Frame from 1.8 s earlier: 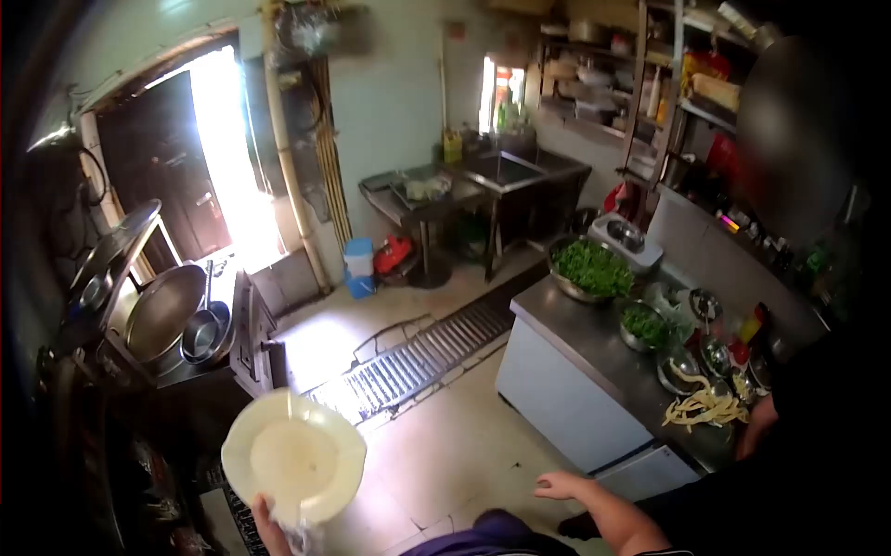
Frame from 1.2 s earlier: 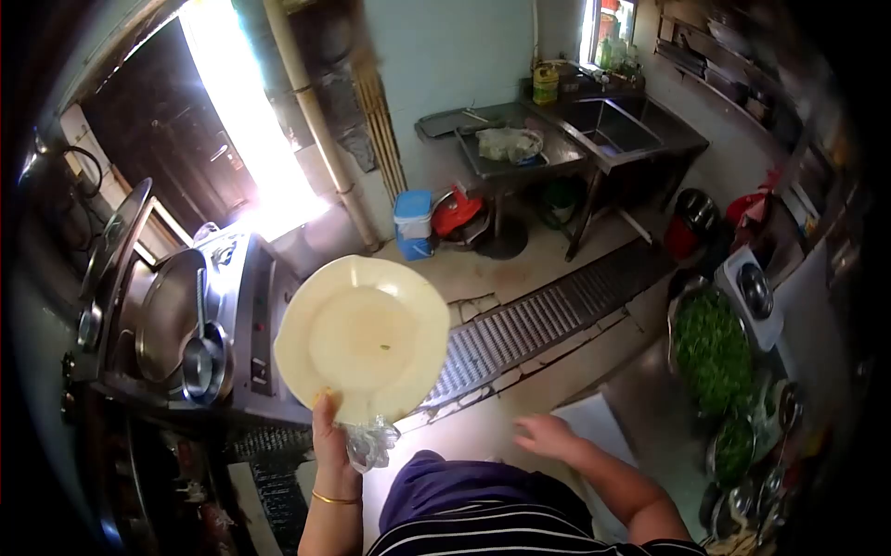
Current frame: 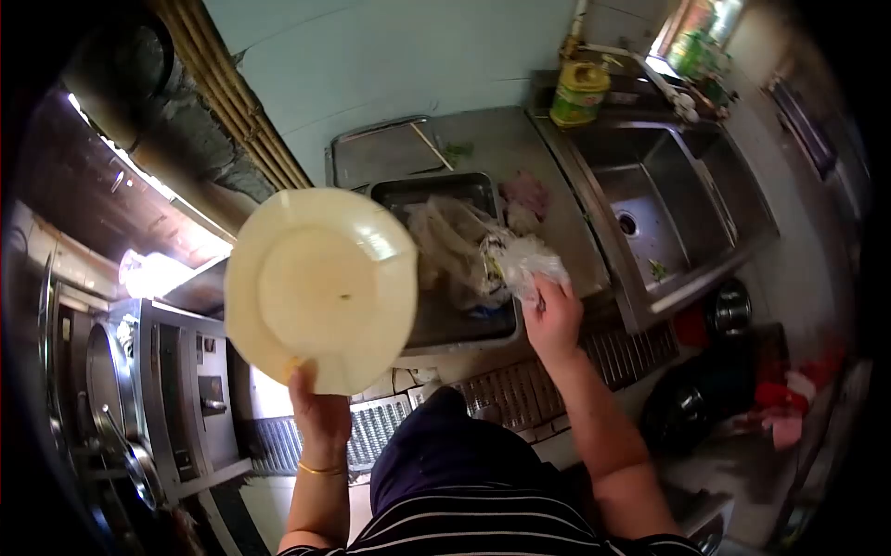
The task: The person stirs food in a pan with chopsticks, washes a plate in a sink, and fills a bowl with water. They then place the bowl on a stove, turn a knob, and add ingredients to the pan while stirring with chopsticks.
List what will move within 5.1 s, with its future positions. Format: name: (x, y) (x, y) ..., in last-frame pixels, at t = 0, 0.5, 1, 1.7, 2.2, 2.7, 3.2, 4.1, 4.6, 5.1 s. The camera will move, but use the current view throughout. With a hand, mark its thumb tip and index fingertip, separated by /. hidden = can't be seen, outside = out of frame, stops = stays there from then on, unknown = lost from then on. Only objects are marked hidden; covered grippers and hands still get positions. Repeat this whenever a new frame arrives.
cream plate: (322, 289) (367, 237) (590, 247) (667, 173) (667, 157) (661, 151) (645, 151) (664, 146) (658, 140) (654, 142)
crumpled clear plastic wrap: (530, 265) (468, 221) hidden hidden hidden hidden hidden hidden hidden hidden
white faucet knob: hidden hidden (701, 106) (682, 106) stops
left hand: (295, 370)/(308, 342) (335, 288)/(345, 272) (580, 277)/(573, 265) (643, 176)/(651, 175) (634, 153)/(650, 155) (630, 153)/(644, 157) (635, 156)/(636, 158) (653, 153)/(656, 157) (642, 152)/(645, 152) (631, 155)/(638, 152)
right hand: (521, 295)/(523, 281) (466, 250)/(456, 230) (708, 246)/(706, 231) (676, 107)/(682, 103) (682, 107)/(679, 93) (656, 177)/(646, 160) (649, 144)/(648, 131) (653, 136)/(651, 116) (648, 151)/(638, 131) (648, 165)/(636, 146)

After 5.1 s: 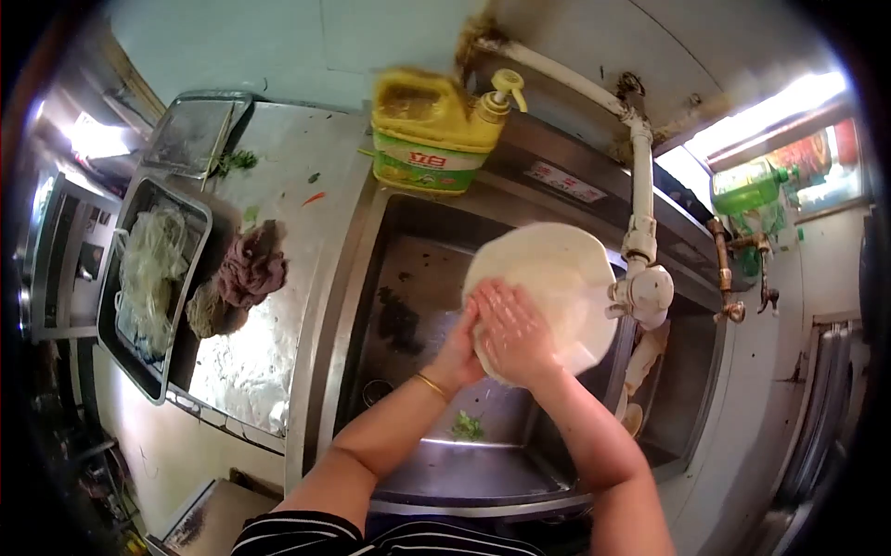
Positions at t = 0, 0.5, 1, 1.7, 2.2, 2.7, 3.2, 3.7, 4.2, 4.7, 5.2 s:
cream plate: (543, 300) (559, 317) (418, 282) (297, 326) (324, 359) (420, 398) (581, 542) outside outside outside hidden
left hand: (471, 298)/(504, 295) (498, 306)/(531, 308) (379, 323)/(372, 305) (230, 380)/(242, 354) (261, 402)/(274, 379) (381, 436)/(369, 411) outside outside outside outside unknown
right hand: (493, 332)/(490, 290) (517, 329)/(519, 291) (649, 333)/(663, 309) (450, 375)/(463, 354) (460, 374)/(463, 352) (482, 422)/(491, 396) (563, 501)/(559, 496) (443, 503)/(435, 491) (177, 507)/(154, 489) (159, 395)/(159, 381) (93, 379)/(93, 371)

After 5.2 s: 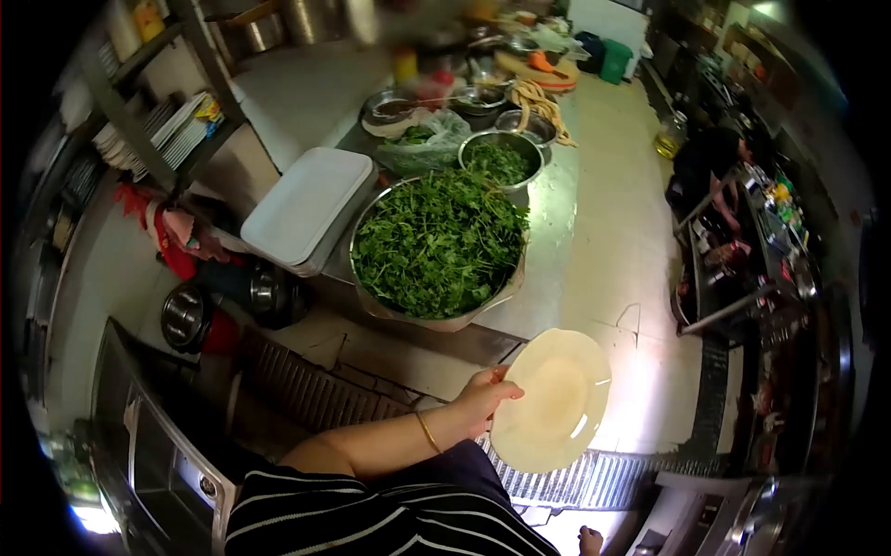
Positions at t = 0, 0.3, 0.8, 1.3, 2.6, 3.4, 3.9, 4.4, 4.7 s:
cream plate: (551, 400) (465, 238) (302, 187) (328, 185) hidden (645, 93) (612, 38) outside outside
left hand: (522, 391)/(532, 375) (393, 249)/(419, 237) (290, 203)/(287, 197) (307, 199)/(307, 197) unknown
right hand: (578, 526)/(586, 525) (566, 493)/(573, 488) (604, 423)/(608, 427) (622, 394)/(627, 388) unknown

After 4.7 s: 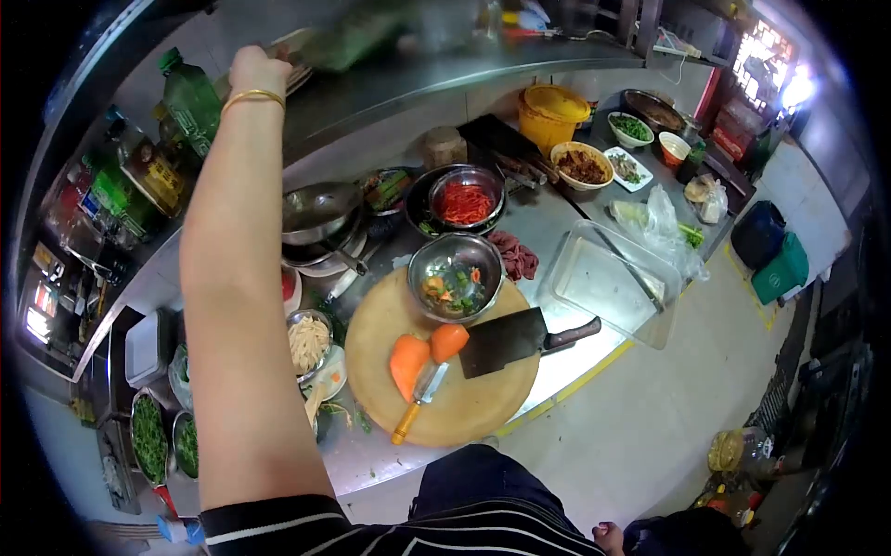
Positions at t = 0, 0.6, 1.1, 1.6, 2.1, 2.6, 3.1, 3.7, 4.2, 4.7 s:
left hand: (250, 43)/(253, 43) (309, 43)/(308, 34) (485, 289)/(489, 283) (581, 400)/(585, 395) (661, 384)/(656, 377) (693, 349)/(688, 346) (689, 247)/(688, 249) (758, 269)/(757, 271) (807, 285)/(806, 286) (830, 293)/(828, 296)
right hand: (596, 527)/(601, 525) (604, 506)/(610, 502) (604, 511)/(610, 509) (660, 381)/(653, 382) (650, 362)/(644, 357) (691, 393)/(688, 384) (715, 383)/(715, 383) (745, 402)/(743, 407) (769, 409)/(764, 416) (788, 402)/(783, 409)

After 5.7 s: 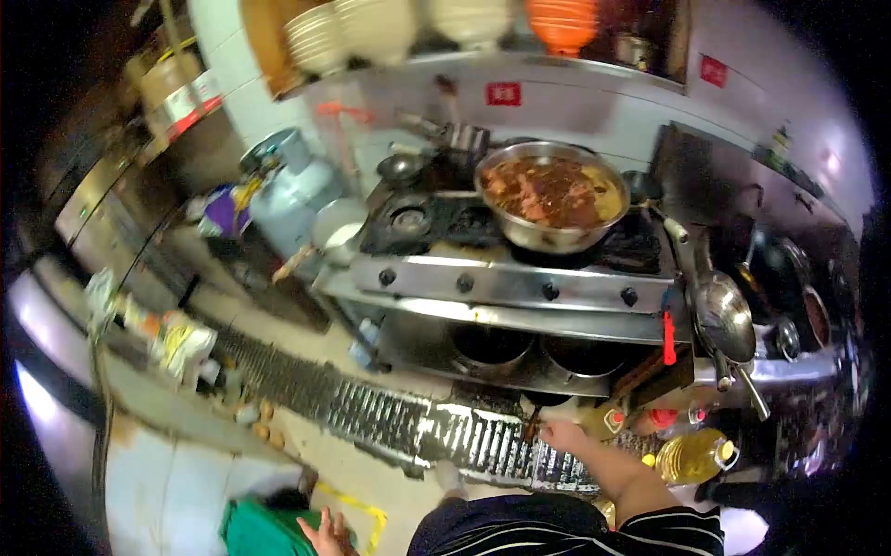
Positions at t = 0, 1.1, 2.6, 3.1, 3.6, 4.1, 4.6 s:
pair of black chopsticks: hidden hidden (506, 177) (544, 172) (562, 161) (724, 273) (696, 315)
left hand: (327, 518)/(305, 514) (372, 399)/(376, 402) (385, 340)/(386, 341) (381, 348)/(387, 352) (389, 359)/(389, 360) (396, 338)/(410, 339) (401, 355)/(414, 352)
right hand: (545, 438)/(547, 432) (695, 343)/(705, 313) (507, 180)/(504, 175) (552, 172)/(550, 170) (577, 168)/(573, 161) (722, 271)/(725, 272) (694, 323)/(708, 318)

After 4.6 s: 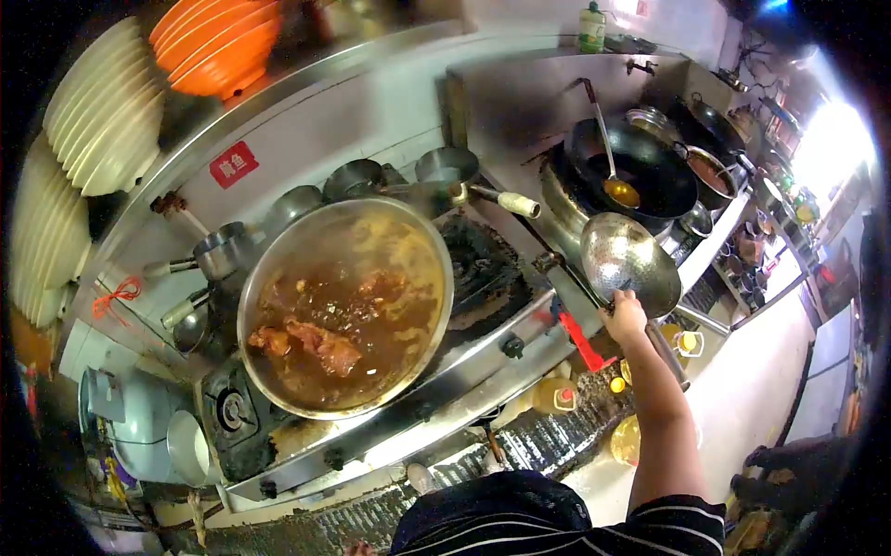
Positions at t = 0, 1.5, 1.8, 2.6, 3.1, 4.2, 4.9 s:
left hand: (345, 536)/(353, 534) (615, 515)/(612, 499) (610, 500)/(605, 498) (775, 379)/(773, 382) (780, 326)/(780, 329) (801, 256)/(800, 257) (823, 239)/(821, 240)
right hand: (604, 314)/(617, 296) outside outside (784, 488)/(782, 493) (825, 364)/(823, 366) (834, 292)/(833, 294) (843, 289)/(842, 293)

